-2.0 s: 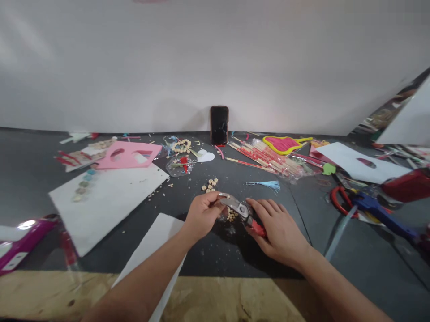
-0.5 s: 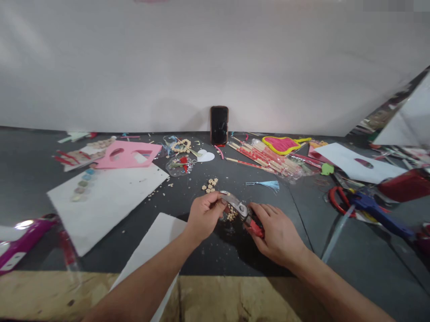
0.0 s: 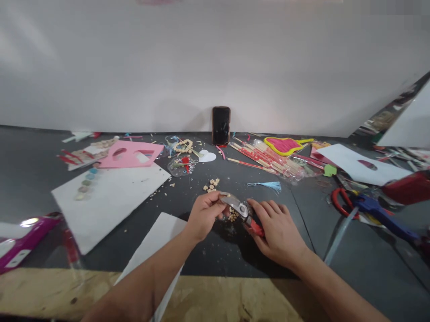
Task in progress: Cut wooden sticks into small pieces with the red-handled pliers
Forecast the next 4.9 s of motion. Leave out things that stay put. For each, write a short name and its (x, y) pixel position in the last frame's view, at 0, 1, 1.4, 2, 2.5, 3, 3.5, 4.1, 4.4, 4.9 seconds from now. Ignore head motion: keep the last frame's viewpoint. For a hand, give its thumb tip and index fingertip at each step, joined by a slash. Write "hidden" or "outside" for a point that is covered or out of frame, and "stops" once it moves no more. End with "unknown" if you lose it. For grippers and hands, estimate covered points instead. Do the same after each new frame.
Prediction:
right hand: (250, 225)/(248, 202) (252, 223)/(248, 203) (252, 224)/(247, 202) (256, 228)/(251, 213) (250, 226)/(246, 205) (252, 229)/(247, 212) (251, 224)/(247, 204) (256, 228)/(250, 211) (252, 226)/(247, 203) (255, 230)/(249, 210)

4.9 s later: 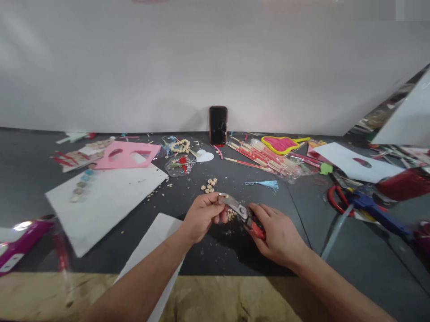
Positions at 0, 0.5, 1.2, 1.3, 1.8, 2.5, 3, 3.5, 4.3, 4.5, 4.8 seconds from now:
red-handled pliers: (245, 216) (244, 212) (244, 212) (245, 211) (244, 214) (244, 214) (244, 215) (245, 211) (255, 194) (253, 197) (255, 199)
short wooden stick: (219, 199) (219, 196) (219, 196) (221, 193) (218, 197) (219, 198) (220, 198) (220, 196) (223, 190) stops
left hand: (228, 203)/(227, 210) (226, 197)/(229, 204) (226, 196)/(230, 202) (226, 197)/(230, 199) (225, 200)/(228, 207) (226, 202)/(229, 205) (228, 203)/(226, 207) (227, 197)/(226, 203) (225, 193)/(225, 194) stops
right hand: (252, 228)/(246, 209) (249, 223)/(246, 201) (249, 225)/(246, 209) (248, 223)/(246, 205) (248, 225)/(245, 205) (249, 225)/(244, 203) (251, 227)/(247, 211) (252, 222)/(247, 199) (260, 204)/(261, 189) (261, 206)/(260, 193) (267, 208)/(262, 194)

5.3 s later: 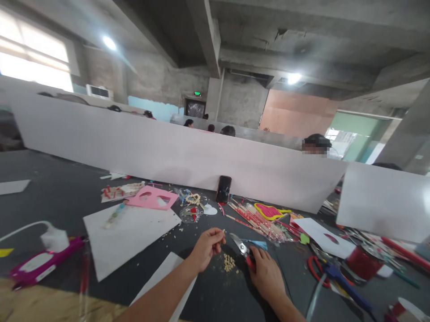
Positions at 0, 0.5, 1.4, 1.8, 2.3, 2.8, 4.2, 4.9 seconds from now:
red-handled pliers: (245, 251) (244, 254) (248, 252) (252, 250) (253, 252) (256, 251) (246, 256) (244, 256)
short wooden stick: (222, 232) (225, 237) (228, 240) (228, 240) (228, 242) (229, 245) (225, 237) (223, 236)
left hand: (225, 234)/(223, 239) (227, 237)/(228, 240) (229, 240)/(230, 246) (229, 240)/(229, 249) (230, 242)/(230, 249) (230, 245)/(230, 251) (226, 238)/(226, 244) (223, 235)/(226, 243)
right hand: (252, 262)/(249, 249) (251, 263)/(249, 250) (250, 261)/(248, 252) (251, 258)/(249, 252) (253, 257)/(248, 244) (254, 257)/(251, 245) (247, 262)/(252, 271) (246, 262)/(248, 267)

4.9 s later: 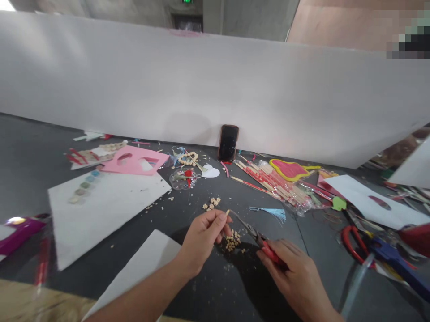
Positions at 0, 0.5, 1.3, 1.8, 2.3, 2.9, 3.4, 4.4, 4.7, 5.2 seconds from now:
red-handled pliers: (259, 240) (257, 239) (259, 241) (254, 244) (255, 248) (253, 246) stops
short wooden stick: (226, 214) (226, 213) (227, 216) (231, 222) (230, 223) (230, 223) (231, 225) (230, 223) (231, 221) (230, 227)
left hand: (226, 213)/(231, 223) (227, 215)/(230, 224) (228, 219)/(229, 230) (231, 225)/(232, 236) (232, 226)/(236, 230) (232, 226)/(235, 230) (234, 227)/(234, 234) (232, 224)/(233, 232) (232, 224)/(233, 232) (236, 231)/(238, 233)
right hand: (262, 252)/(265, 255) (260, 253)/(261, 253) (261, 253)/(262, 253) (257, 258)/(258, 230) (256, 263)/(258, 246) (255, 261)/(256, 241) (266, 262)/(255, 235) (262, 254)/(263, 242) (263, 257)/(258, 254) (259, 257)/(254, 248)

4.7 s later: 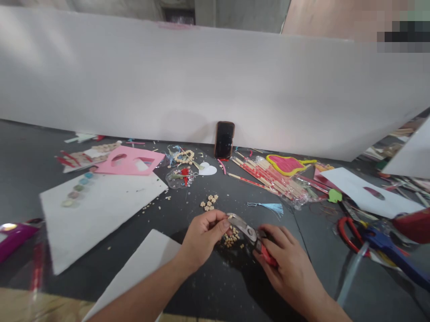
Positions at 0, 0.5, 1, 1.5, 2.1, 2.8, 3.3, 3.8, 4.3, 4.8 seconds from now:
short wooden stick: (228, 217) (228, 223) (226, 223) (231, 226) stops
left hand: (230, 220)/(231, 228) (233, 226)/(236, 229) (232, 229)/(237, 231) (236, 232)/(240, 238) (230, 236)/(239, 235) (231, 234)/(239, 235) (231, 235)/(239, 236) (231, 233)/(238, 235) stops
right hand: (261, 251)/(256, 248) (258, 251)/(252, 242) (259, 251)/(256, 240) (259, 257)/(253, 240) (255, 257)/(252, 234) (258, 259)/(252, 237) (261, 258)/(252, 232) (257, 254)/(253, 233) (261, 256)/(252, 230) (262, 253)/(260, 242)

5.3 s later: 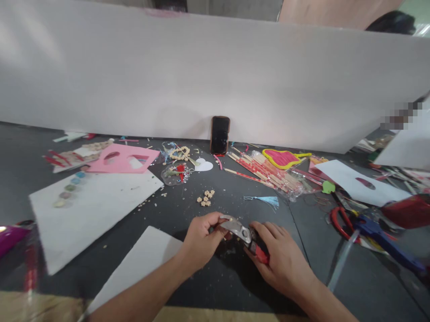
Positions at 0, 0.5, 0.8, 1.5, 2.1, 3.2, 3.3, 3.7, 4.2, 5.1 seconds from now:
left hand: (227, 225)/(233, 230) (231, 224)/(236, 223) (227, 227)/(233, 231) (227, 226)/(233, 233) (229, 228)/(233, 235) (228, 227)/(233, 233) (229, 227)/(233, 233) (233, 229)/(233, 237) (231, 224)/(234, 227) (228, 224)/(233, 220)

